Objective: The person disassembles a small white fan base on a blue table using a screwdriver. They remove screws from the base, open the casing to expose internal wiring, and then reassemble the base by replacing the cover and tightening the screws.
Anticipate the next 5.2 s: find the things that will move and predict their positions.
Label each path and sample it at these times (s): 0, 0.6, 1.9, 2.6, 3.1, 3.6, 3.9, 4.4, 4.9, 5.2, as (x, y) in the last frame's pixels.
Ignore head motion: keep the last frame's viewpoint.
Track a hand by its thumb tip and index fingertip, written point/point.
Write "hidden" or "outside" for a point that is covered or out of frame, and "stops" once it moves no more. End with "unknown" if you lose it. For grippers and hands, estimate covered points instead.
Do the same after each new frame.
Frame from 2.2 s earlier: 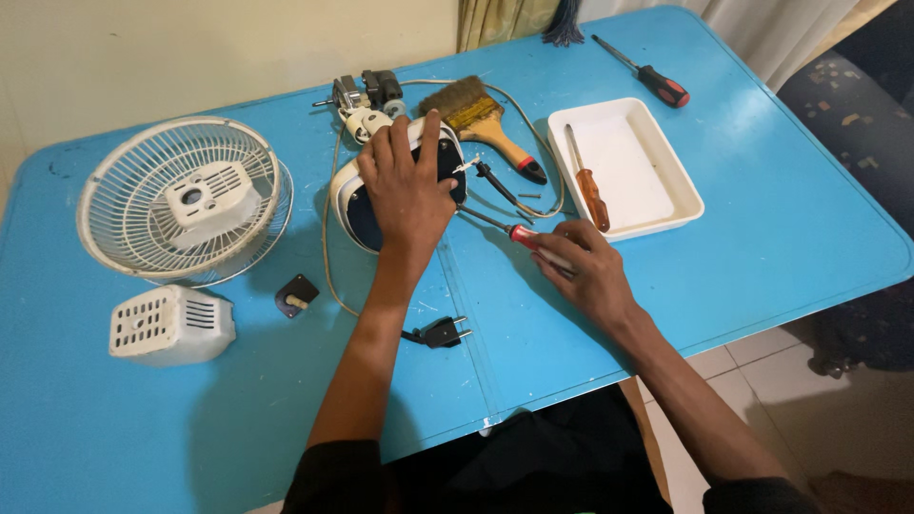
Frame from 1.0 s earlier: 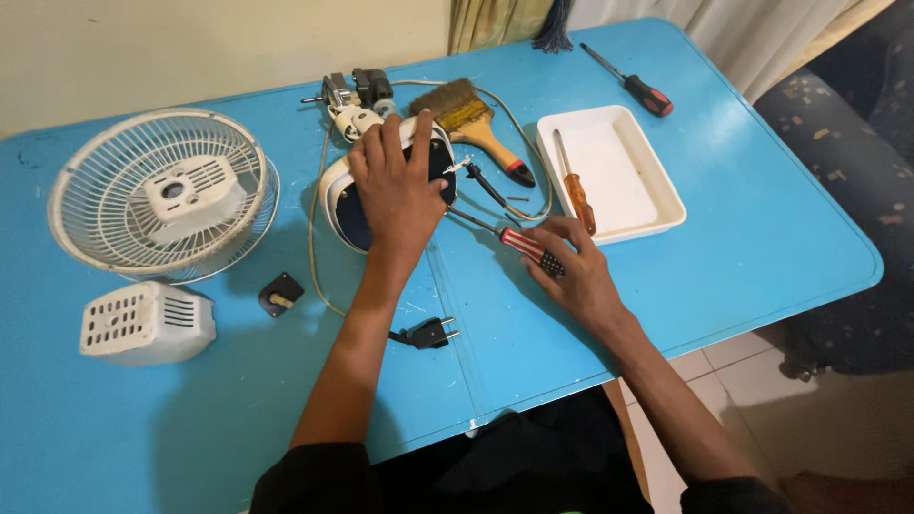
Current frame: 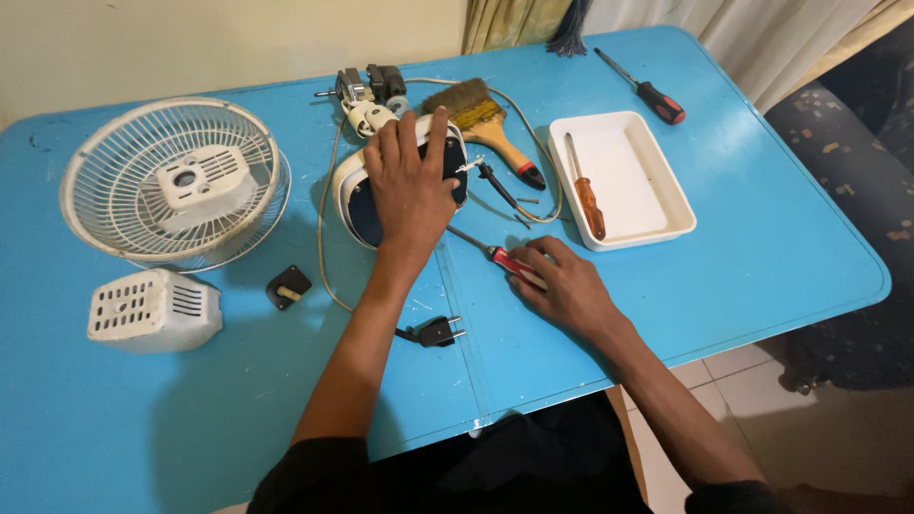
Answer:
stars-and-stripes screwdriver: (498, 257) (473, 276) stops
left hand: (456, 182)/(440, 108) (389, 196)/(363, 143) (381, 225)/(332, 174) stops
right hand: (512, 281)/(513, 254) (476, 218)/(485, 206) (464, 231)/(468, 220) (442, 144)/(453, 153) (442, 145)/(449, 146) (445, 141)/(447, 149) (447, 145)/(451, 150) stops

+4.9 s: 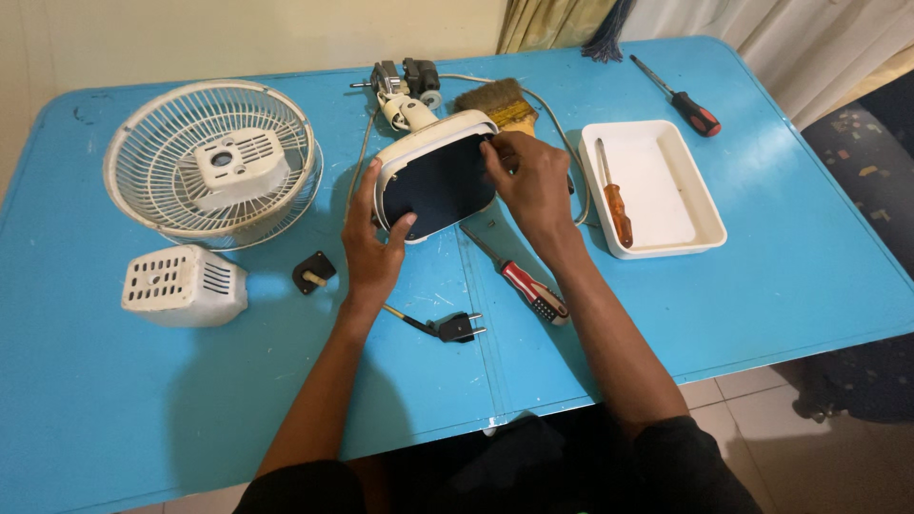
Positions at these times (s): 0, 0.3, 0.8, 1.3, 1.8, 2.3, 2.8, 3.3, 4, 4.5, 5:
stars-and-stripes screwdriver: (514, 273) (514, 273) (514, 273) (514, 273) (514, 273) (477, 289) (471, 287) stops
right hand: (482, 148)/(490, 143) (484, 143)/(493, 148) (485, 148)/(492, 139) (500, 230)/(503, 229) (503, 284)/(533, 272) (486, 307)/(505, 301) (473, 302)/(496, 300) stops

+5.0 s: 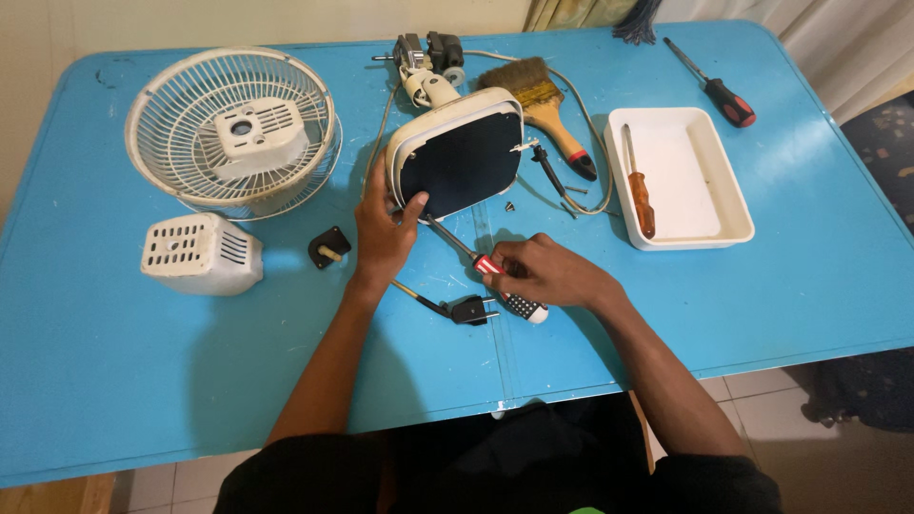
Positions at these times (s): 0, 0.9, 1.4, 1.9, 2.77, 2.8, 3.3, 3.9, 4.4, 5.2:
white fan base with black bottom plate: (456, 154) (455, 155) (455, 155) (455, 153) (467, 142) stops
stars-and-stripes screwdriver: (486, 267) (483, 267) (484, 268) (482, 269) (496, 259) (497, 259) (502, 253) (493, 252) (507, 247) (513, 245)
left hand: (426, 193)/(387, 146) (427, 193)/(388, 145) (426, 193)/(388, 146) (433, 206)/(386, 143) (444, 193)/(402, 142) stops
right hand: (484, 284)/(506, 282) (484, 280)/(500, 286) (488, 279)/(499, 285) (484, 278)/(489, 284) (488, 269)/(501, 270) (489, 269)/(502, 270) (516, 245)/(499, 259) (496, 274)/(495, 233) (536, 249)/(504, 247) (531, 237)/(522, 227)

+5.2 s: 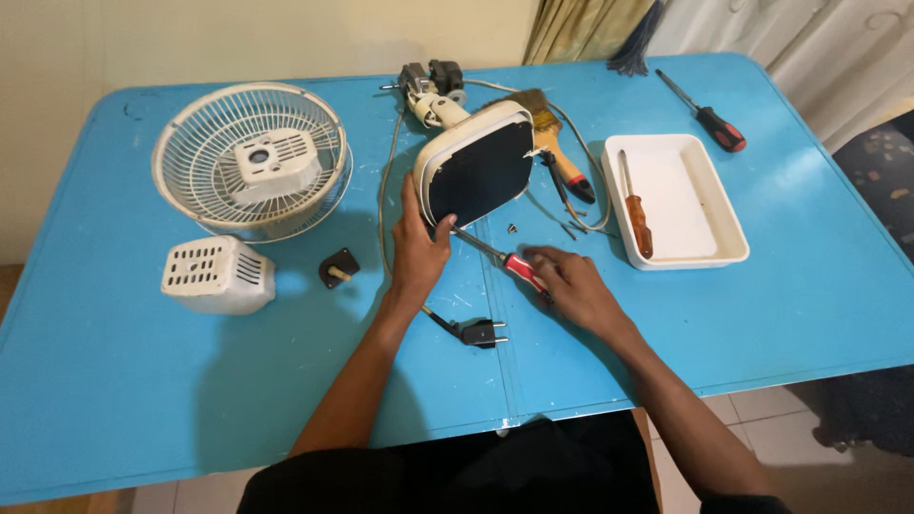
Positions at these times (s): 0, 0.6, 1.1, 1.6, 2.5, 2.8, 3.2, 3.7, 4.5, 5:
right hand: (533, 256)/(524, 247) (533, 268)/(526, 262) (517, 280)/(529, 256) (523, 279)/(534, 248) (530, 268)/(539, 245) (532, 267)/(532, 260) (540, 274)/(539, 258) (519, 286)/(536, 256) (537, 264)/(536, 257) (536, 266)/(537, 259)

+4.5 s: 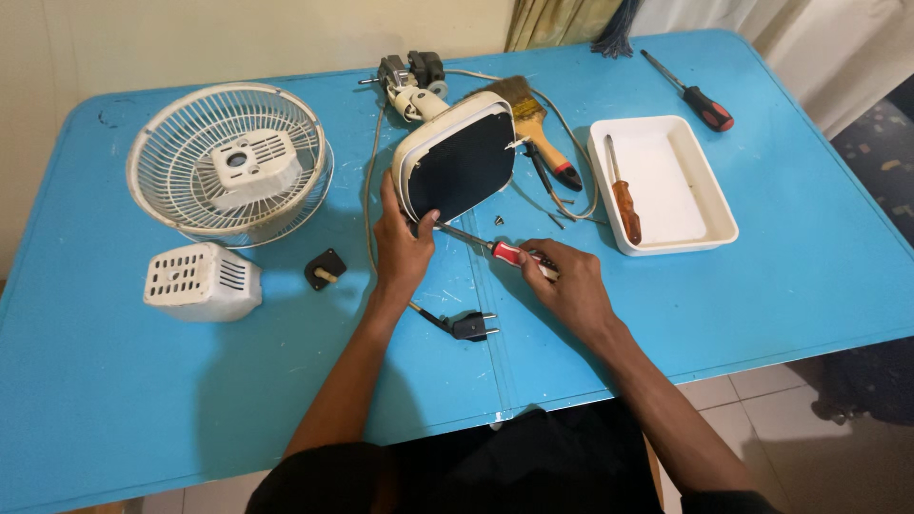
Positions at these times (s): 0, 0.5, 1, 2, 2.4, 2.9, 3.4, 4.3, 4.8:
right hand: (523, 256)/(523, 249) (523, 259)/(524, 251) (527, 255)/(523, 246) (507, 278)/(519, 225) (514, 271)/(522, 234) (515, 266)/(523, 224) (518, 265)/(524, 228) (521, 256)/(518, 239) (515, 261)/(516, 237)

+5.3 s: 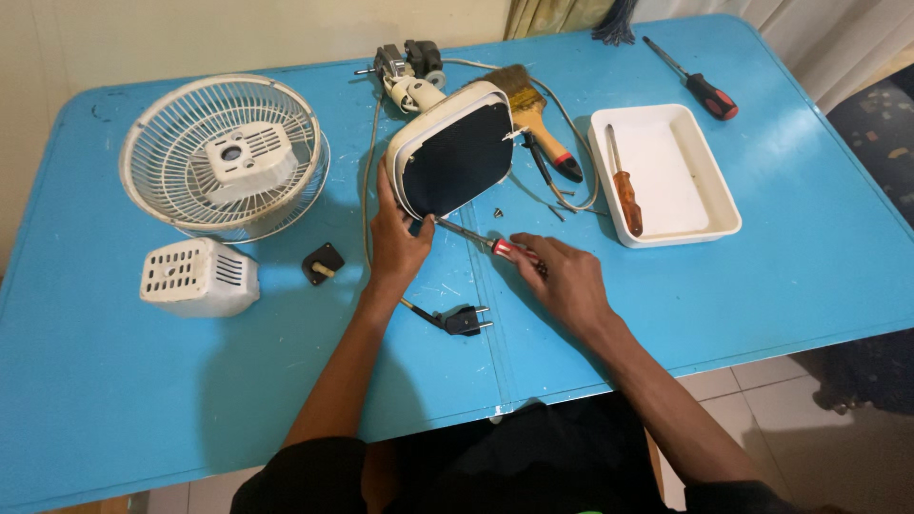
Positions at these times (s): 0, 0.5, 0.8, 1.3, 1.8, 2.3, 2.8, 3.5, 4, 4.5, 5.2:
stars-and-stripes screwdriver: (500, 247) (500, 248) (499, 251) (499, 249) (498, 249) (504, 262) (504, 268) (504, 268) (504, 268) (504, 268) (494, 221)
small metal screw: hidden hidden hidden hidden hidden (435, 220) (430, 223) (472, 223) (501, 224) (501, 219) hidden
left hand: (432, 216)/(380, 157) (431, 216)/(379, 159) (432, 216)/(379, 158) (432, 215)/(379, 157) (432, 217)/(380, 159) (431, 216)/(380, 158) (424, 215)/(378, 155) (424, 214)/(379, 155) (423, 214)/(379, 158) (422, 214)/(379, 156) (415, 190)/(388, 144)
right hand: (513, 258)/(516, 238) (508, 273)/(516, 232) (513, 256)/(512, 240) (510, 254)/(513, 227) (505, 267)/(506, 225) (515, 277)/(508, 247) (435, 229)/(450, 220) (467, 225)/(471, 219) (507, 227)/(509, 222) (521, 265)/(535, 257) (507, 241)/(509, 245)

